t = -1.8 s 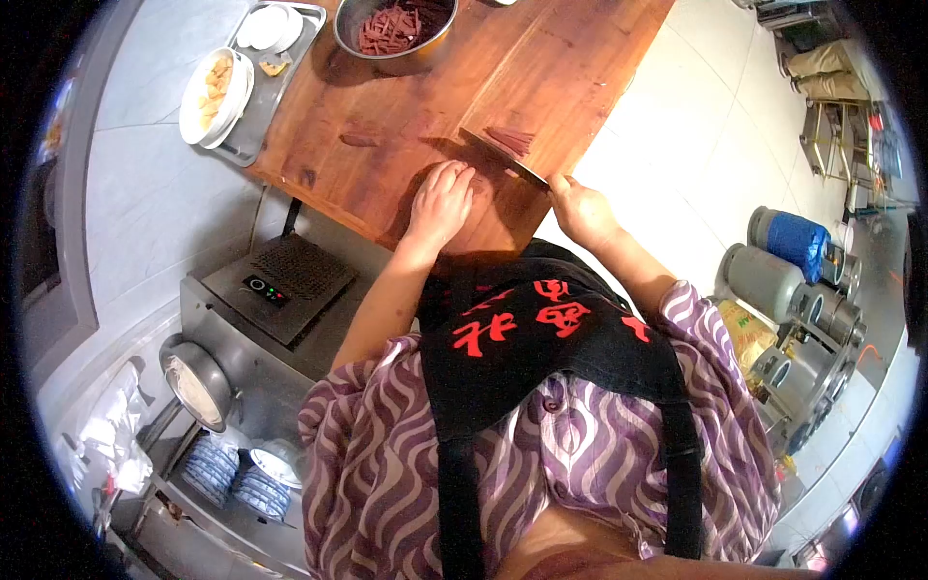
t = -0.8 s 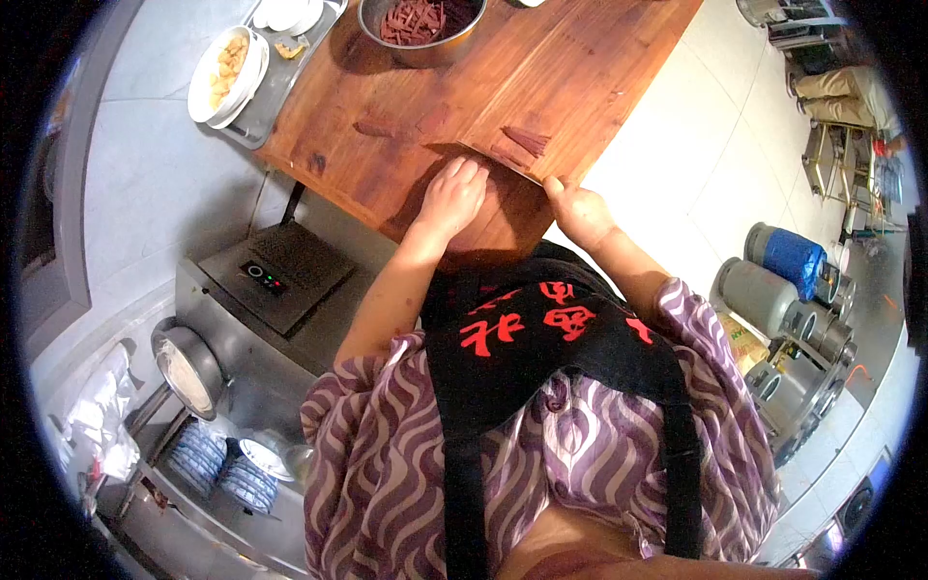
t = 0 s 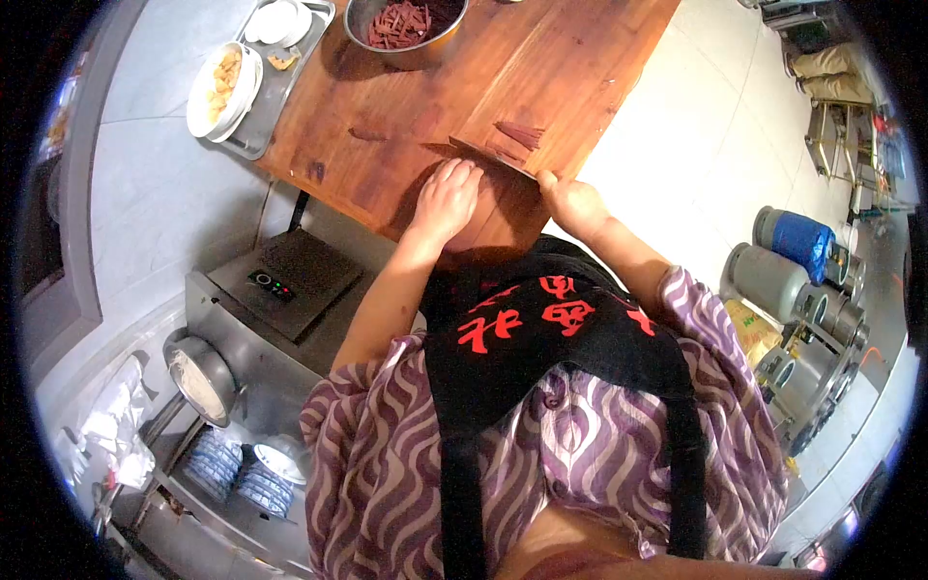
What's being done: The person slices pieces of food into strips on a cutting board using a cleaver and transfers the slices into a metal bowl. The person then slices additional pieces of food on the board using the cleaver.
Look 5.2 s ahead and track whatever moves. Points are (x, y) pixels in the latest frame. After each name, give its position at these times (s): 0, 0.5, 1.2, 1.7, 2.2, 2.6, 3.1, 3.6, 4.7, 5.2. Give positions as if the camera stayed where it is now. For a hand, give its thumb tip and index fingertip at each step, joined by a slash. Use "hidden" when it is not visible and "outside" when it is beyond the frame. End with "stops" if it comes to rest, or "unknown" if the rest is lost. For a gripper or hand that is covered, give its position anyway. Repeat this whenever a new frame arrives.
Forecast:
steel cleaver: (494, 158) (486, 169) (506, 160) (489, 170) (476, 177) stops
left hand: (475, 186)/(477, 173) (471, 193)/(474, 177) (468, 203)/(471, 182) (468, 195)/(466, 180) (460, 203)/(458, 192) (461, 201)/(458, 189) (459, 201)/(457, 188) (454, 207)/(454, 190) (463, 194)/(460, 186) (459, 198)/(455, 191)
right hand: (551, 196)/(549, 189) (547, 200)/(540, 187) (551, 198)/(555, 193) (542, 209)/(539, 199) (531, 212)/(528, 203) stops

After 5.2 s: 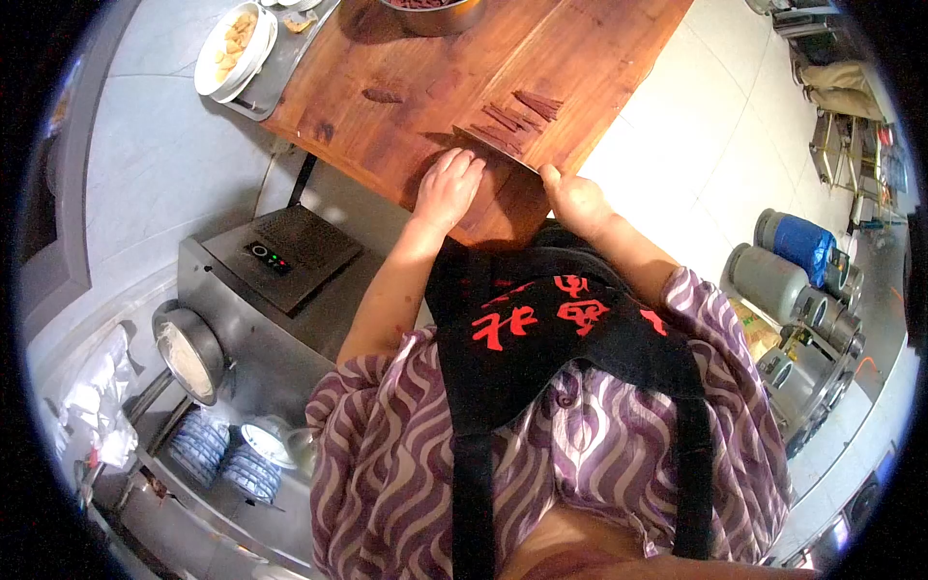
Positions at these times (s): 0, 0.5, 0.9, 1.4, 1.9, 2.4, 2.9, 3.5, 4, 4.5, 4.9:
steel cleaver: (499, 151) (489, 160) (487, 162) (494, 163) (473, 174) (477, 169) (468, 182) (473, 183) (475, 186) (529, 125) (533, 120)
bunch of dark red food strips: (515, 119) (515, 119) (515, 119) (515, 119) (515, 119) (515, 119) (515, 119) (515, 119) (515, 119) (534, 106) (521, 113)
left hand: (482, 173)/(478, 165) (472, 185)/(472, 174) (471, 185)/(472, 172) (461, 197)/(462, 181) (464, 193)/(463, 183) (462, 195)/(463, 183) (454, 205)/(456, 194) (456, 204)/(456, 191) (404, 159)/(399, 144) (452, 87)/(435, 75) (454, 88)/(437, 78)
right hand: (556, 192)/(553, 182) (545, 197)/(542, 185) (543, 197)/(542, 188) (549, 198)/(550, 191) (538, 204)/(536, 195) (537, 205)/(532, 192) (532, 211)/(526, 198) (534, 216)/(530, 204) (538, 211)/(535, 204) (576, 178)/(576, 167) (578, 173)/(578, 165)

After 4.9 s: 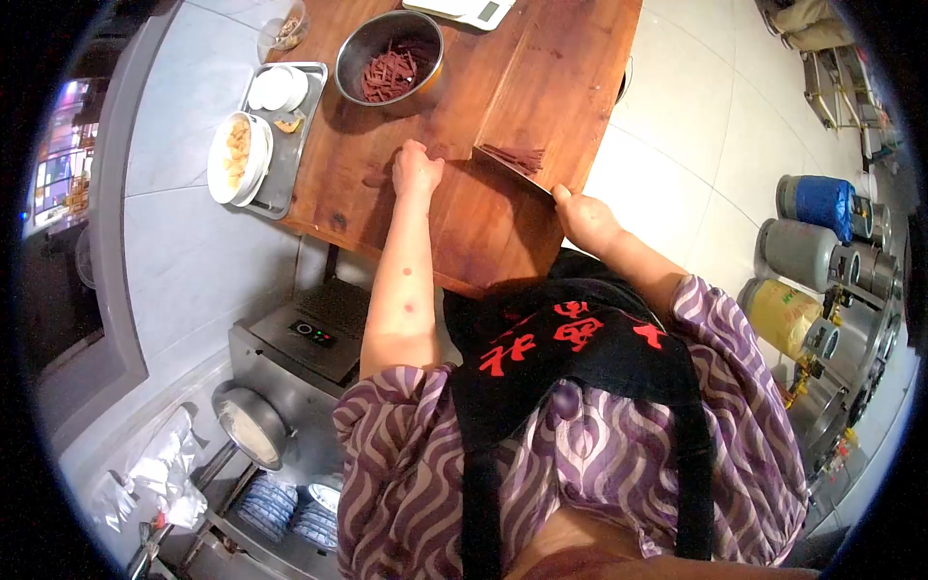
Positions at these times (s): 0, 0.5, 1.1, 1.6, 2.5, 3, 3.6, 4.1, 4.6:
steel cleaver: (513, 173) (510, 172) (501, 182) (497, 197) (479, 202) (483, 218) (492, 163) (497, 184) (501, 184)
thin dark red food slice: (438, 152) (438, 158) (462, 221) (479, 208) (480, 213) hidden hidden hidden hidden
left hand: (439, 159)/(422, 154) (437, 159)/(425, 155) (465, 230)/(459, 216) (481, 228)/(479, 209) (479, 232)/(478, 214) (438, 239)/(432, 225) (407, 172)/(447, 149) (396, 164)/(459, 130) (388, 169)/(467, 130)
right hand: (566, 211)/(565, 203) (561, 209)/(561, 201) (558, 210)/(555, 201) (557, 214)/(552, 204) (543, 209)/(533, 199) (545, 228)/(537, 219) (537, 183)/(530, 197) (540, 202)/(536, 215) (545, 201)/(543, 216)

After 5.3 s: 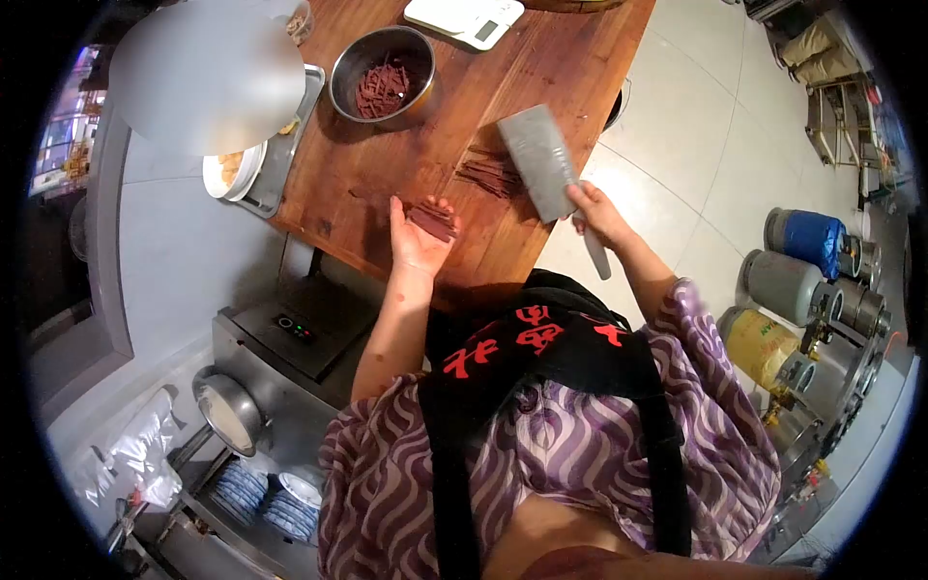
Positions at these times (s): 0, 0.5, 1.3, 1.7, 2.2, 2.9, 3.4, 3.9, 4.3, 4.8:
steel cleaver: (541, 162) (517, 187) (409, 52) (419, 58) (509, 190) (512, 189) (486, 189) (484, 198) (480, 205) (477, 206)
bunch of dark red food strips: (490, 177) (486, 185) (394, 78) (389, 90) stops
dark red food chunk: (362, 190) (362, 190) hidden hidden (371, 196) (462, 217) (468, 209) (467, 211) stops
left hand: (393, 198)/(429, 200) (450, 178)/(467, 181) (362, 72)/(347, 69) (380, 77)/(374, 74) (381, 193)/(351, 176) (467, 222)/(470, 210) (464, 222)/(459, 207) stops
right hand: (569, 187)/(562, 195) (541, 206)/(547, 211) (453, 66)/(461, 60) (457, 76)/(461, 70) (550, 219)/(557, 217) (549, 222)/(557, 219) (540, 220)/(540, 214) (536, 228)/(535, 220) (530, 236)/(530, 227) (531, 239)/(529, 231)

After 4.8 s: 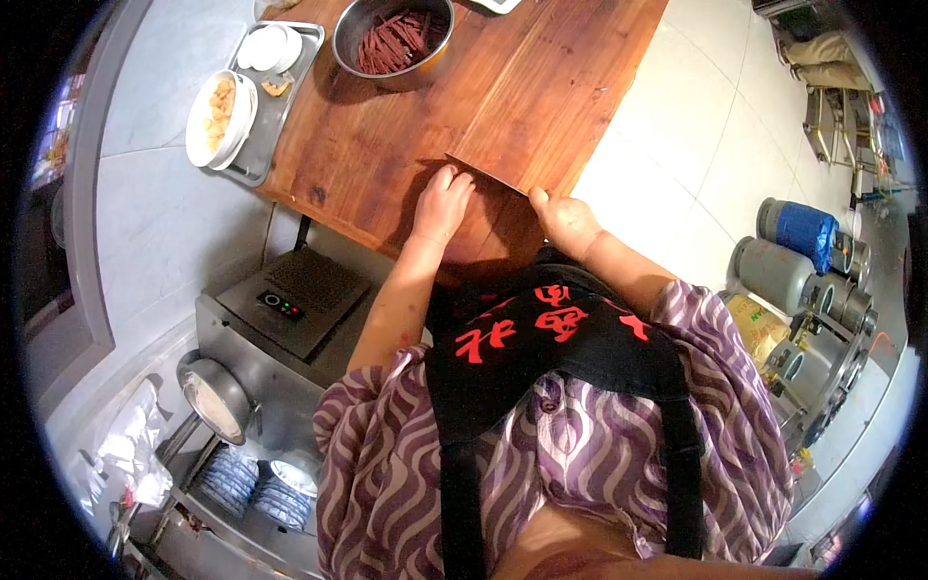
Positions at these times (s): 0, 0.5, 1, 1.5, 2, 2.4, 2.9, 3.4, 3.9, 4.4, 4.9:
steel cleaver: (487, 174) (485, 177) (485, 177) (496, 185) (491, 184) (485, 178) (504, 167) (513, 211) (528, 229) (560, 187) (495, 176)
dark red food chunk: (471, 184) (469, 187) (469, 187) (470, 190) (469, 190) (470, 186) (467, 193) (492, 194) (486, 197) (480, 200) (481, 206)
left hand: (470, 186)/(466, 177) (469, 187)/(465, 178) (469, 187)/(464, 179) (469, 191)/(463, 180) (468, 191)/(462, 180) (469, 189)/(465, 178) (461, 195)/(462, 183) (456, 209)/(440, 190) (502, 188)/(484, 154) (472, 208)/(466, 184) (472, 193)/(469, 181)
right hand: (546, 212)/(544, 203) (541, 212)/(539, 206) (540, 216)/(538, 208) (551, 222)/(550, 215) (545, 221)/(548, 211) (538, 216)/(539, 207) (553, 209)/(551, 196) (556, 243)/(540, 218) (563, 265)/(546, 244) (600, 235)/(595, 217) (552, 214)/(547, 204)

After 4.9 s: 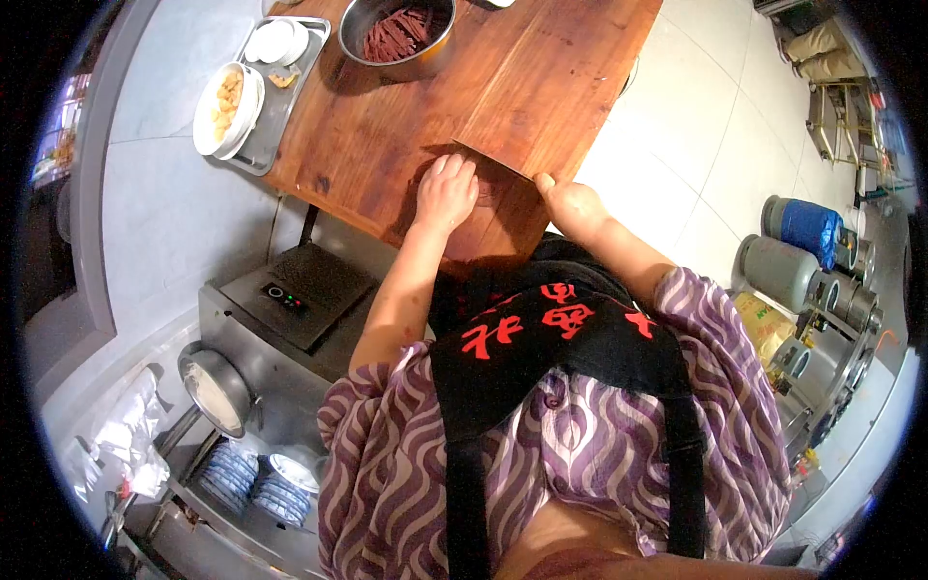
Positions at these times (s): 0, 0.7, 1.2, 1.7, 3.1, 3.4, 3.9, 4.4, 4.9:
steel cleaver: (496, 161) (495, 177) (499, 169) (506, 177) (507, 180) (503, 192) (504, 194) (497, 200) (505, 189)
dark red food chunk: (483, 191) (490, 193) (492, 195) (485, 199) (474, 202) (484, 201) (481, 211) stops
left hand: (474, 178)/(470, 167) (485, 202)/(479, 191) (485, 204)/(480, 190) (474, 218)/(472, 193) (470, 238)/(470, 215) (479, 228)/(477, 203) (477, 235)/(476, 213) (481, 228)/(478, 208) (470, 235)/(471, 216)
right hand: (553, 198)/(548, 189) (557, 202)/(552, 194) (556, 199)/(554, 192) (563, 205)/(562, 198) stops

